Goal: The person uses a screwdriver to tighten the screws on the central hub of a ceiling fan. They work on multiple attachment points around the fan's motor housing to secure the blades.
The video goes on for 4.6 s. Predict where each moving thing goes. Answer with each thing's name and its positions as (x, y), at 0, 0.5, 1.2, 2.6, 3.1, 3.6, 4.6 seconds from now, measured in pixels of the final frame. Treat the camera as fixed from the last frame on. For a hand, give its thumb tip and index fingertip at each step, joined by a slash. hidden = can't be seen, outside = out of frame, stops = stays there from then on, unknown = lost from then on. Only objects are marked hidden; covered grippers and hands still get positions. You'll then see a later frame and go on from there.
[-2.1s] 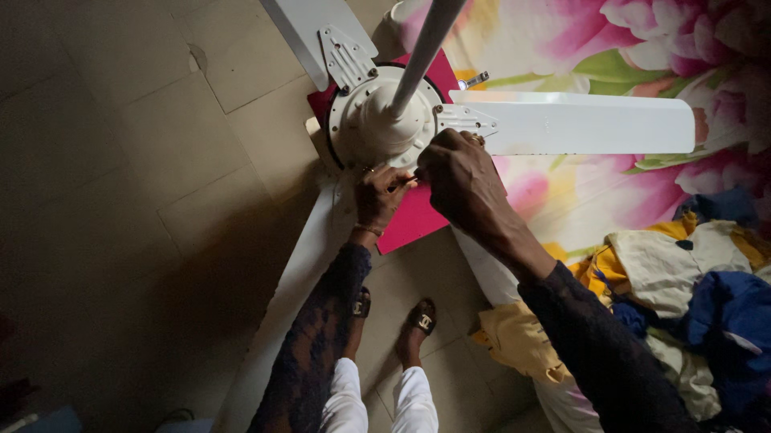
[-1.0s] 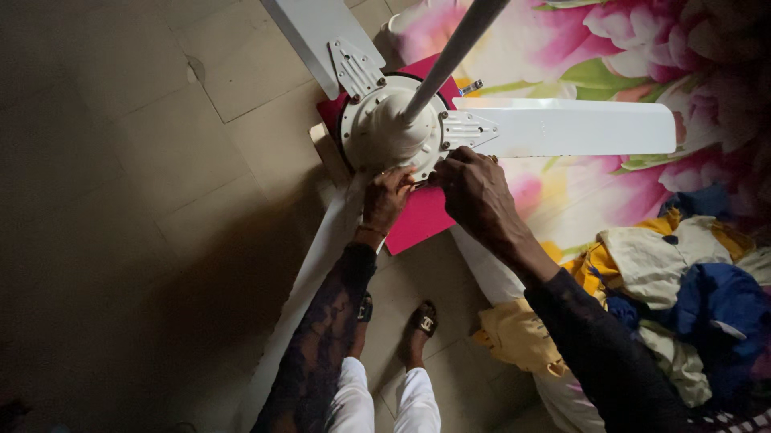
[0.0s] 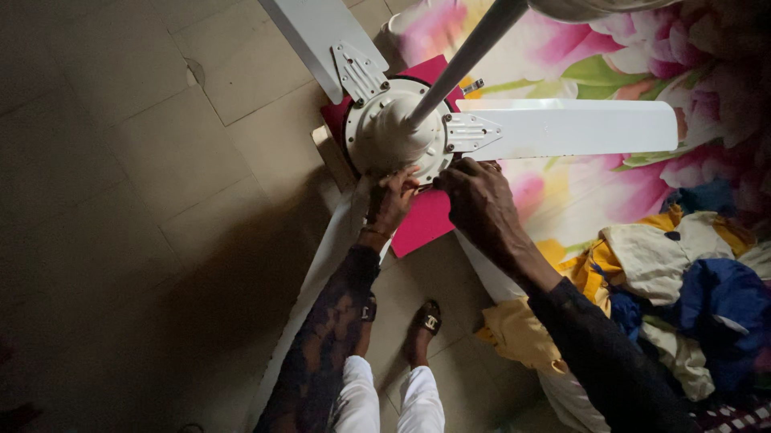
black-handled screwdriver: (435, 184) (430, 182) (421, 183) (531, 212) (530, 181) (530, 164) (496, 179)
white three-blade ceiling fan: (398, 131) (395, 130) (395, 133) (406, 158) (401, 163) (406, 160) (410, 150)
left hand: (414, 189)/(417, 168) (414, 189)/(417, 167) (411, 190)/(411, 172) (391, 234)/(350, 231) (410, 241)/(371, 247) (434, 240)/(394, 246) (455, 190)/(448, 184)
right hand: (451, 191)/(438, 184) (452, 189)/(433, 182) (445, 200)/(426, 191) (531, 183)/(531, 188) (537, 146)/(532, 145) (547, 133)/(526, 117) (505, 170)/(500, 159)

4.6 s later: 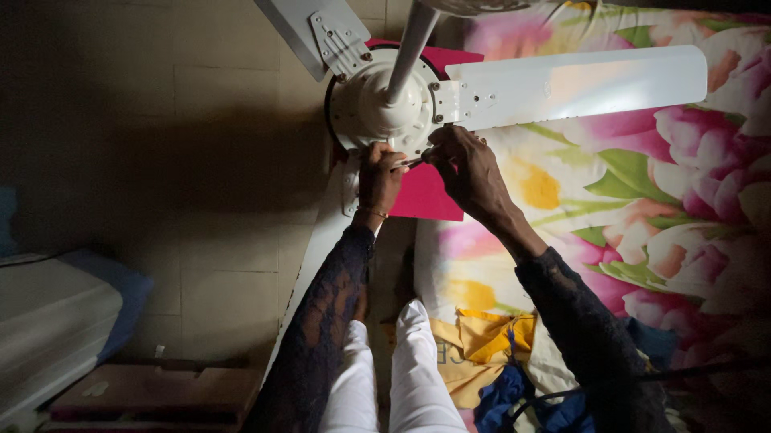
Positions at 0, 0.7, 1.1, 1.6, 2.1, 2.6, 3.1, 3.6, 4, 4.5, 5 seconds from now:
left hand: (406, 169)/(402, 158) (410, 169)/(405, 161) (412, 166)/(405, 159) (409, 166)/(408, 160) (409, 158)/(400, 158) (406, 152)/(396, 157) (411, 166)/(405, 162) (402, 155)/(398, 155) (410, 163)/(407, 161) (404, 159)/(395, 154) (413, 167)/(406, 162)
right hand: (434, 155)/(435, 142) (432, 156)/(434, 142) (431, 169)/(416, 164) (420, 165)/(419, 145) (428, 177)/(410, 158) (426, 178)/(418, 162) (430, 159)/(430, 137) (412, 176)/(407, 168) (428, 165)/(418, 137) (399, 175)/(392, 167) (431, 165)/(417, 151)

